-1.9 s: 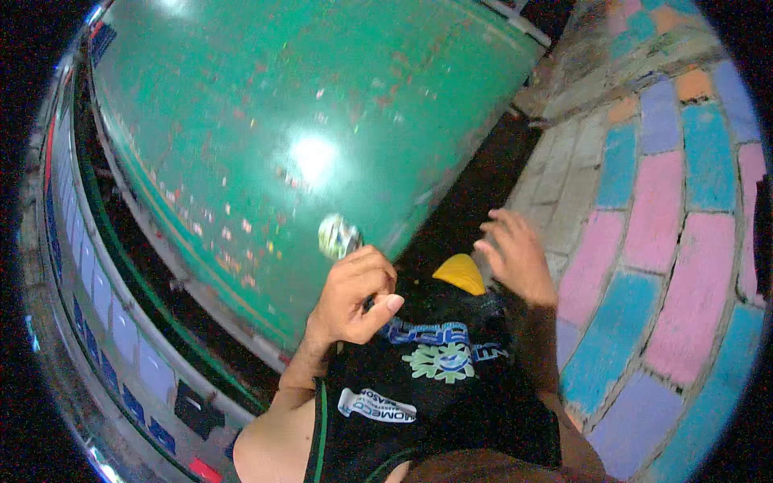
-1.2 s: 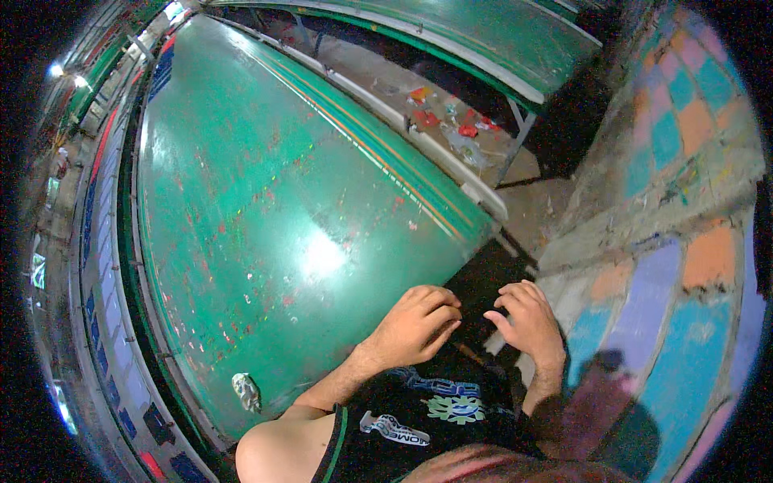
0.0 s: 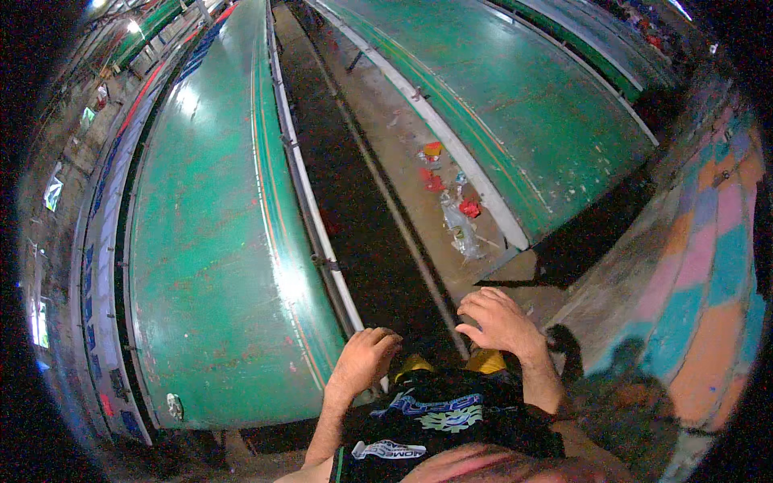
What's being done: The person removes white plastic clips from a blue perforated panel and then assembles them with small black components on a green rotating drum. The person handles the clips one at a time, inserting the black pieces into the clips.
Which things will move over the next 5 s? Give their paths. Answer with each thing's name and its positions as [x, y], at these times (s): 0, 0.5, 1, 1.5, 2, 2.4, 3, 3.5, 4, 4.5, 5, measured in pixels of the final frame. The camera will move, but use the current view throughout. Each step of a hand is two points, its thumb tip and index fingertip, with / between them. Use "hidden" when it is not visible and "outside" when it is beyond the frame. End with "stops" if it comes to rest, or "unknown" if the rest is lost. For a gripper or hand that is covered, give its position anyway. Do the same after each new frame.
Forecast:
left hand: [394, 350]/[396, 340] [576, 269]/[581, 260] [619, 213]/[622, 207] [638, 151]/[637, 147] [628, 134]/[628, 131] [653, 129]/[652, 125] [651, 122]/[649, 117] [647, 114]/[645, 110] [649, 96]/[647, 93] [630, 77]/[627, 74] [624, 65]/[621, 63]
right hand: [461, 329]/[465, 314] [604, 253]/[605, 246] [644, 218]/[644, 216] [660, 162]/[660, 157] [648, 137]/[645, 133] [655, 115]/[653, 111] [675, 145]/[672, 149] [663, 129]/[653, 133] [653, 110]/[649, 106] [638, 80]/[634, 74] [631, 74]/[628, 70]

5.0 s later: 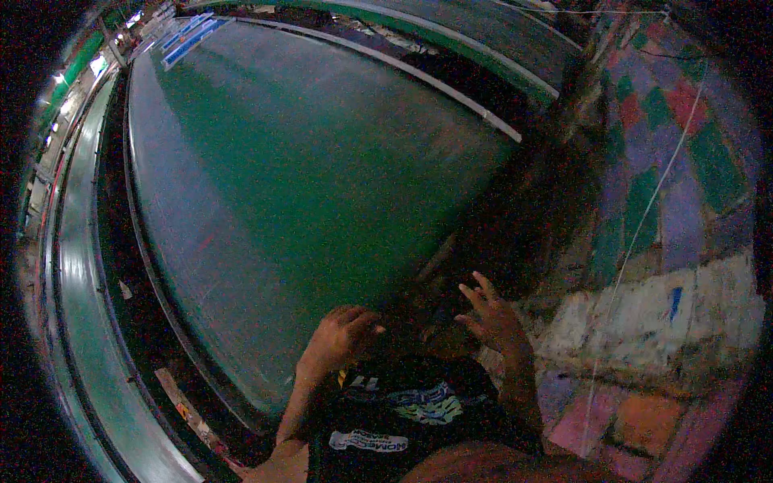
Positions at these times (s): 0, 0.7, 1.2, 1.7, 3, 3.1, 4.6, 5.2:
left hand: [380, 334]/[377, 317] [457, 312]/[461, 292] [451, 296]/[457, 274] [468, 264]/[474, 243] [370, 111]/[369, 106] [373, 109]/[372, 104] [352, 36]/[351, 35] [351, 20]/[351, 19]
right hand: [457, 317]/[464, 284] [504, 293]/[509, 261] [499, 297]/[499, 266] [504, 259]/[506, 233] [410, 122]/[408, 109] [410, 120]/[407, 108] [374, 42]/[372, 36] [367, 20]/[365, 16]

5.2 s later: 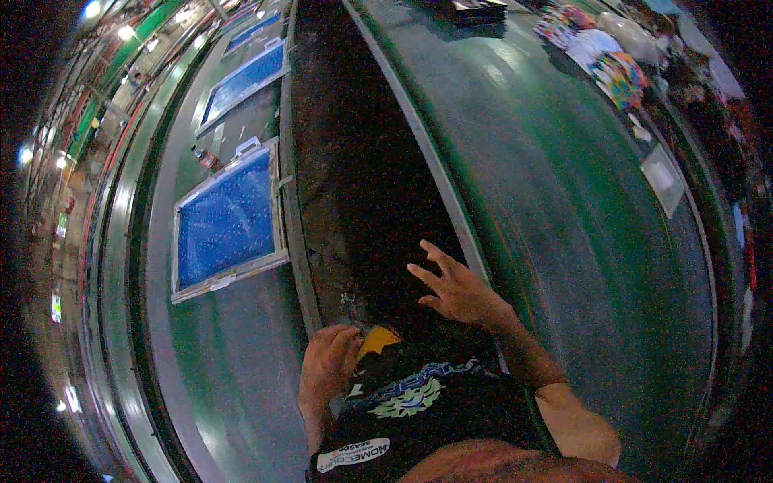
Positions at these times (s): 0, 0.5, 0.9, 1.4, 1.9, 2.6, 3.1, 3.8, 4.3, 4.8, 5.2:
blue mesh printing screen with silver frame and white handles: [245, 82] [245, 82] [245, 82] [245, 82] [245, 82] [245, 82] [245, 82] [250, 96] [225, 85] [207, 86] [196, 86]
left hand: [359, 359]/[356, 346] [277, 202]/[281, 193] [282, 178]/[288, 167] [285, 100]/[291, 90] [283, 74]/[287, 67] [279, 79]/[276, 75] [245, 120]/[243, 121] [235, 154]/[239, 162] [202, 143]/[206, 152] [205, 134]/[208, 139] [205, 125]/[209, 129]
right hand: [427, 313]/[417, 278] [321, 189]/[314, 167] [322, 172]/[312, 159] [326, 83]/[322, 75] [312, 58]/[309, 54] [301, 51]/[295, 53] [296, 60]/[288, 60] [280, 66]/[288, 67] [256, 54]/[262, 56] [238, 64]/[244, 67] [226, 69]/[233, 70]

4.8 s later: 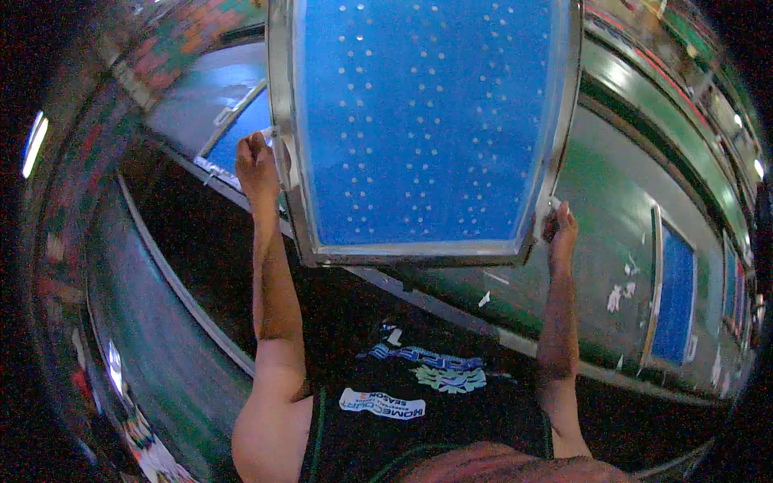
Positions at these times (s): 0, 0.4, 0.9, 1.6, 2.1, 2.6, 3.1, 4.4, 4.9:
blue mesh printing screen with silver frame and white handles: [425, 109] [378, 72] [381, 88] [404, 77] [390, 94] [377, 106] [374, 89] [465, 76] [460, 164]
left hand: [259, 135]/[259, 142] [216, 149]/[223, 155] [218, 165]/[229, 166] [233, 148]/[243, 150] [230, 151]/[240, 156] [216, 171]/[227, 172] [222, 172]/[232, 180] [313, 107]/[311, 107] [384, 126]/[376, 130]
right hand: [565, 200]/[555, 214] [553, 166]/[546, 185] [553, 175]/[545, 188] [572, 180]/[556, 187] [580, 170]/[567, 186] [566, 151]/[559, 163] [568, 166]/[557, 177] [591, 239]/[581, 255] [569, 274]/[557, 287]

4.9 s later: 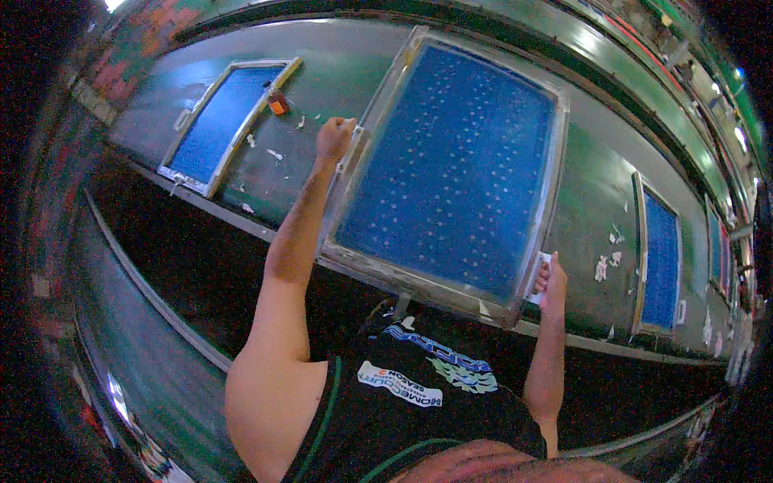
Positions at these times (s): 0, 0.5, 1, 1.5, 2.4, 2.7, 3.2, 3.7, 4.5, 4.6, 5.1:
blue mesh printing screen with silver frame and white handles: [452, 173] [430, 188] [425, 187] [244, 84] stops
blue mesh printing screen with stained frame and white handles: [659, 260] [659, 260] [659, 260] [659, 260] [659, 260] [659, 260] [554, 199] [507, 180] [500, 122] [493, 110] [523, 104]
left hand: [352, 120]/[343, 124] [328, 146]/[322, 150] [327, 144]/[318, 139] [399, 199]/[402, 193] [505, 241]/[509, 237] [510, 182]/[510, 183] [466, 134]/[459, 131] [409, 108]/[403, 124] [311, 42]/[328, 65] [299, 41]/[318, 65] [306, 30]/[330, 57]
right hand: [557, 252]/[546, 265] [528, 255]/[515, 265] [516, 249]/[501, 260] [528, 295]/[532, 288] [519, 354]/[508, 352] [526, 356]/[513, 360] [561, 322]/[555, 326] [569, 249]/[559, 264] [615, 219]/[603, 220] [613, 209]/[606, 207] [645, 218]/[627, 231]

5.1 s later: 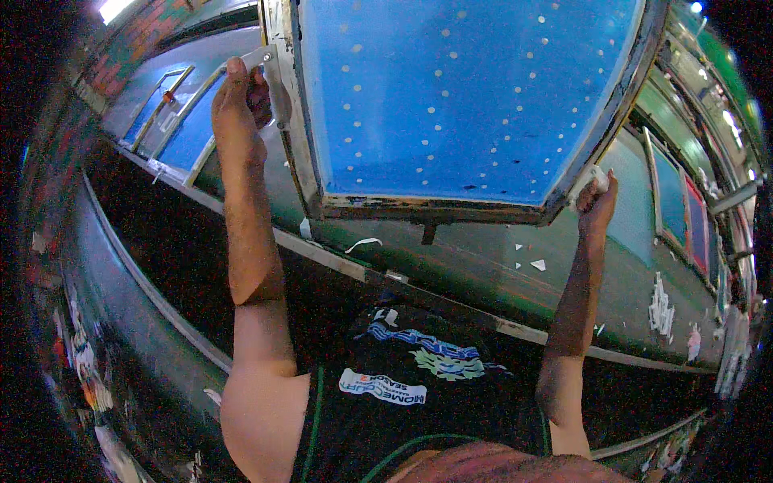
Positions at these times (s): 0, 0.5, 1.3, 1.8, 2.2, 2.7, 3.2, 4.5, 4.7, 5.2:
blue mesh printing screen with stained frame and white handles: [457, 85] [570, 100] [577, 62] [504, 64] [488, 60] [461, 106] [448, 162] [409, 185] stops
left hand: [233, 58]/[259, 78] [328, 12]/[348, 38] [346, 22]/[362, 48] [361, 39]/[354, 49] [344, 46]/[340, 55] [345, 59]/[341, 66] [360, 116]/[352, 122] [348, 166]/[347, 161] [408, 235]/[409, 233] [464, 302]/[460, 298]
right hand: [613, 173]/[597, 190] [666, 258]/[648, 256] [642, 249]/[626, 246] [611, 193]/[594, 203] [586, 185]/[571, 188] [578, 192]/[561, 191] [558, 231]/[545, 242] [507, 275]/[494, 278] [500, 298]/[489, 298] [470, 335]/[463, 334]

